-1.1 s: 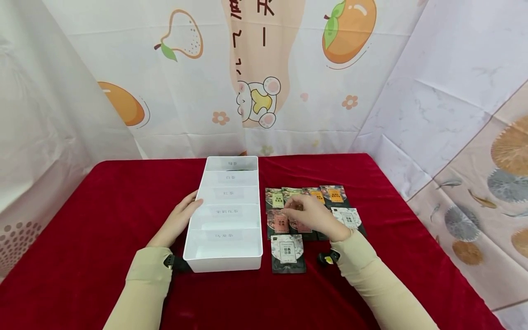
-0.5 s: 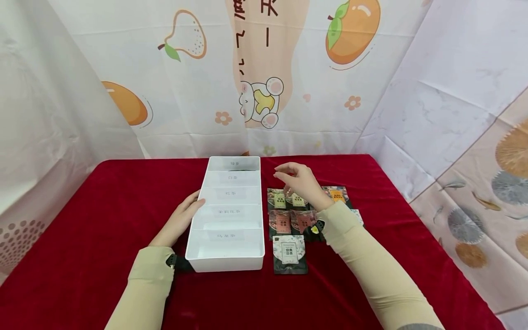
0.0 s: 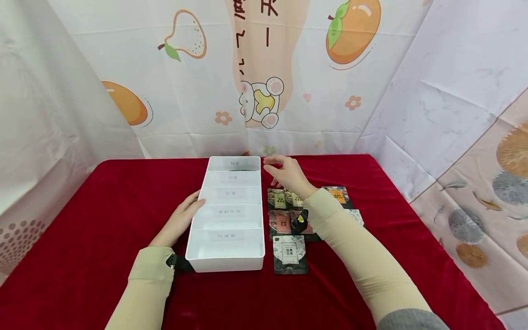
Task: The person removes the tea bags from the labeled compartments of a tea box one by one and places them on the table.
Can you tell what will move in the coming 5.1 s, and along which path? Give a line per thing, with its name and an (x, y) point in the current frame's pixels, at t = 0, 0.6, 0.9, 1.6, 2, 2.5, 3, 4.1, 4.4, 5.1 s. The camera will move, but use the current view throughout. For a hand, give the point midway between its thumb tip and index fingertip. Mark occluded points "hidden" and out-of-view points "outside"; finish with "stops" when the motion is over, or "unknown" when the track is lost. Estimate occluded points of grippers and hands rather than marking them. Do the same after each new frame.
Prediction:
green tea bag packet: (243, 169) (243, 169) (243, 169) (245, 170) (244, 170) (244, 169) (247, 161) (259, 179) (265, 191) (283, 214)
right hand: (262, 164) (248, 170) (247, 176) (251, 172) (251, 172) (251, 171) (256, 158) (269, 169) (275, 179) (291, 200)

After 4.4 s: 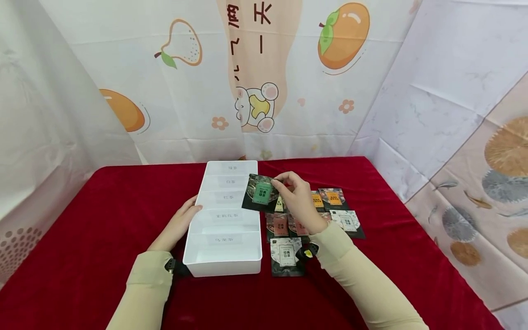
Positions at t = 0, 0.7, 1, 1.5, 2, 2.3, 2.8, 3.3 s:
green tea bag packet: (261, 193) (278, 216) (284, 222) (303, 232) (316, 241) (319, 248) (324, 250) (324, 251)
right hand: (271, 181) (286, 201) (293, 207) (307, 216) (319, 225) (321, 231) (325, 235) (325, 238)

